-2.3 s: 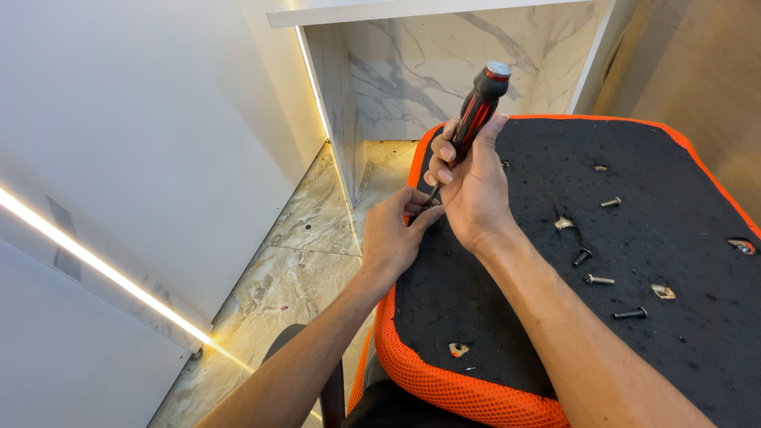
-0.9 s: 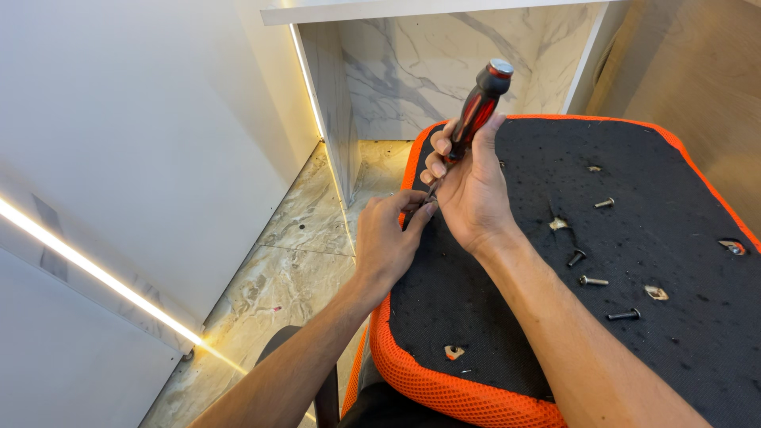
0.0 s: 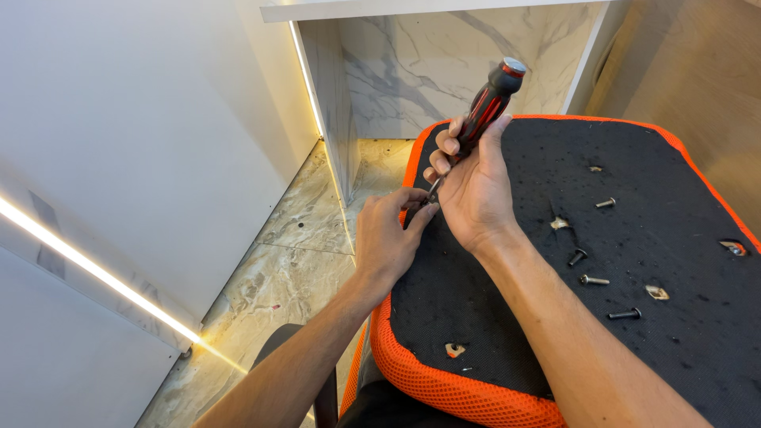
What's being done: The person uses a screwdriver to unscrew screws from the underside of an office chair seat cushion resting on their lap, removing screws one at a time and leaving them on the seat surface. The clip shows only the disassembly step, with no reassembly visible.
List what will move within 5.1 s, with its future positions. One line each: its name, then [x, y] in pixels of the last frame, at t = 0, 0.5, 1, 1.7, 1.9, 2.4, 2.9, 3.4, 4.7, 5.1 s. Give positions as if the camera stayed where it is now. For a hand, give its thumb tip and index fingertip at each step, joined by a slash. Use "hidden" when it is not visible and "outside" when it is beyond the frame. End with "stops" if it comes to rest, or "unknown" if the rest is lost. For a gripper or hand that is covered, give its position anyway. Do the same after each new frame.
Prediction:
red and black screwdriver: [478, 121] [482, 120] [478, 120] [470, 118] [471, 119] [473, 118] [461, 118] [480, 117] stops
right hand: [512, 109]/[456, 132] [518, 114]/[465, 129] [514, 115]/[464, 134] [502, 113]/[449, 121] [504, 111]/[452, 129] [501, 119]/[460, 111] [480, 123]/[455, 128] [506, 115]/[462, 118] [509, 112]/[456, 124] [505, 111]/[452, 122]

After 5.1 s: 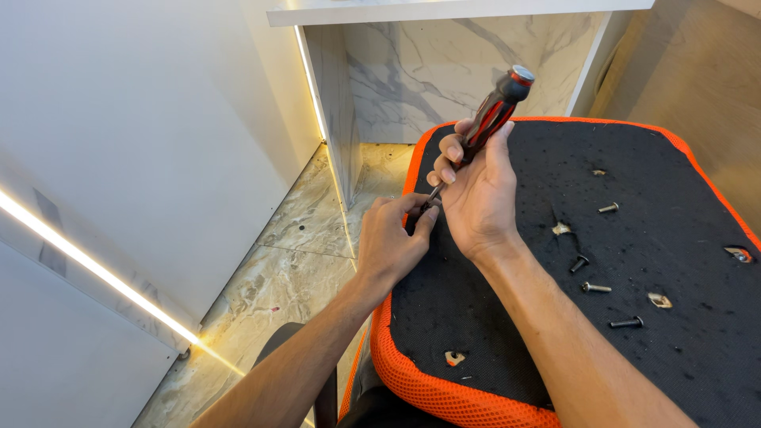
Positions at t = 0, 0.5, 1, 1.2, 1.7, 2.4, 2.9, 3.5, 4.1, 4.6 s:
red and black screwdriver: [484, 126] [485, 124] [487, 124] [471, 147] [490, 175] [491, 189] [502, 152] [456, 112] [451, 123] [439, 121]
right hand: [514, 117]/[460, 127] [520, 121]/[467, 132] [521, 119]/[469, 131] [511, 121]/[457, 153] [522, 151]/[483, 164] [520, 163]/[490, 175] [502, 146]/[491, 142] [437, 128]/[479, 32] [458, 84]/[463, 53] [481, 54]/[423, 100]

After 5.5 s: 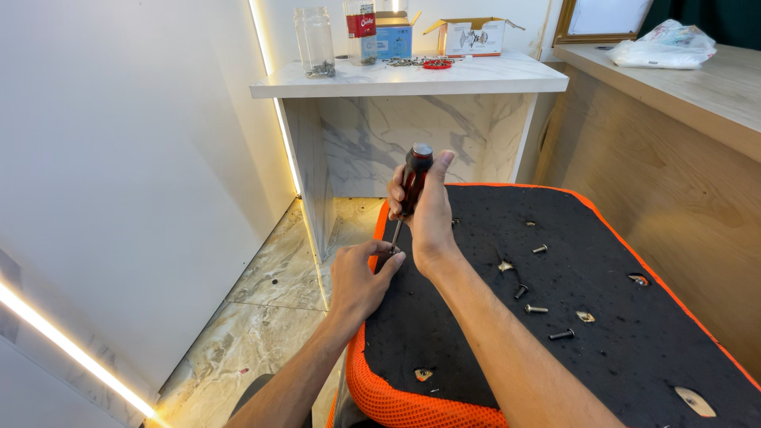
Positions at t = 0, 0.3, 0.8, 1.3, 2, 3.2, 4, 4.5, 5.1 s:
red and black screwdriver: [410, 193] [396, 191] [398, 187] [402, 187] [398, 180] [407, 185] [400, 180] [383, 184] [396, 186]
right hand: [454, 152]/[402, 186] [435, 149]/[388, 186] [436, 144]/[387, 179] [426, 151]/[404, 169] [429, 139]/[393, 180] [434, 120]/[415, 157] [430, 143]/[392, 164] [404, 150]/[374, 175] [419, 151]/[401, 173]

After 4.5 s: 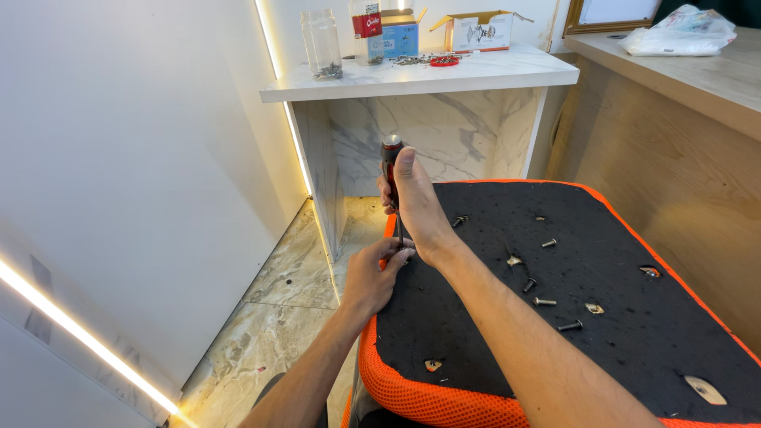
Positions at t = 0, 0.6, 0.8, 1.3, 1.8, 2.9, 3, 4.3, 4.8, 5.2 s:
red and black screwdriver: [392, 183] [405, 185] [410, 184] [403, 191] [423, 190] [420, 178] [429, 182] [398, 179] [389, 180] [407, 177]
right hand: [412, 149]/[384, 175] [426, 150]/[410, 172] [445, 147]/[402, 177] [416, 159]/[395, 183] [440, 167]/[420, 179] [443, 130]/[416, 136] [463, 137]/[428, 152] [429, 130]/[385, 165] [394, 155]/[385, 167] [434, 145]/[407, 167]

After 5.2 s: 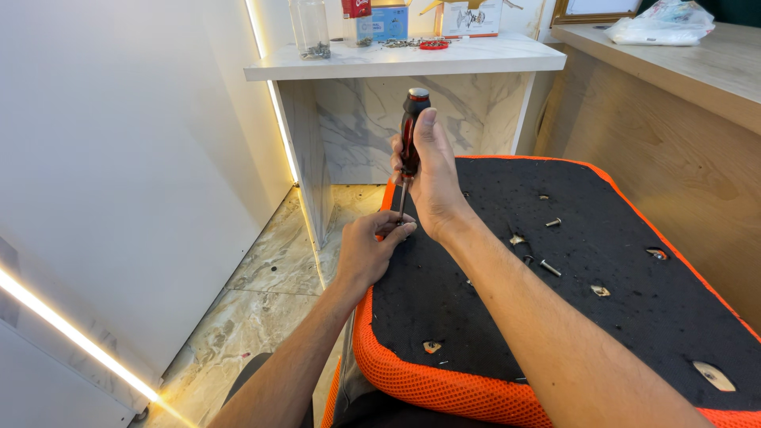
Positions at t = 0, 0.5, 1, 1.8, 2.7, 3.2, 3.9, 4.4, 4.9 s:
red and black screwdriver: [409, 145] [401, 142] [415, 143] [402, 150] [394, 156] [401, 152] [388, 152] [409, 157] [403, 170]
left hand: [410, 228]/[409, 221] [411, 227]/[408, 220] [411, 227]/[408, 222] [410, 227]/[407, 224] [409, 227]/[405, 221] [411, 224]/[407, 222] [408, 216]/[402, 216] stops
right hand: [439, 109]/[408, 136] [429, 108]/[387, 137] [449, 109]/[405, 132] [430, 123]/[388, 145] [418, 129]/[393, 150] [427, 125]/[391, 155] [394, 101]/[372, 135] [401, 101]/[416, 141] [417, 80]/[401, 127]

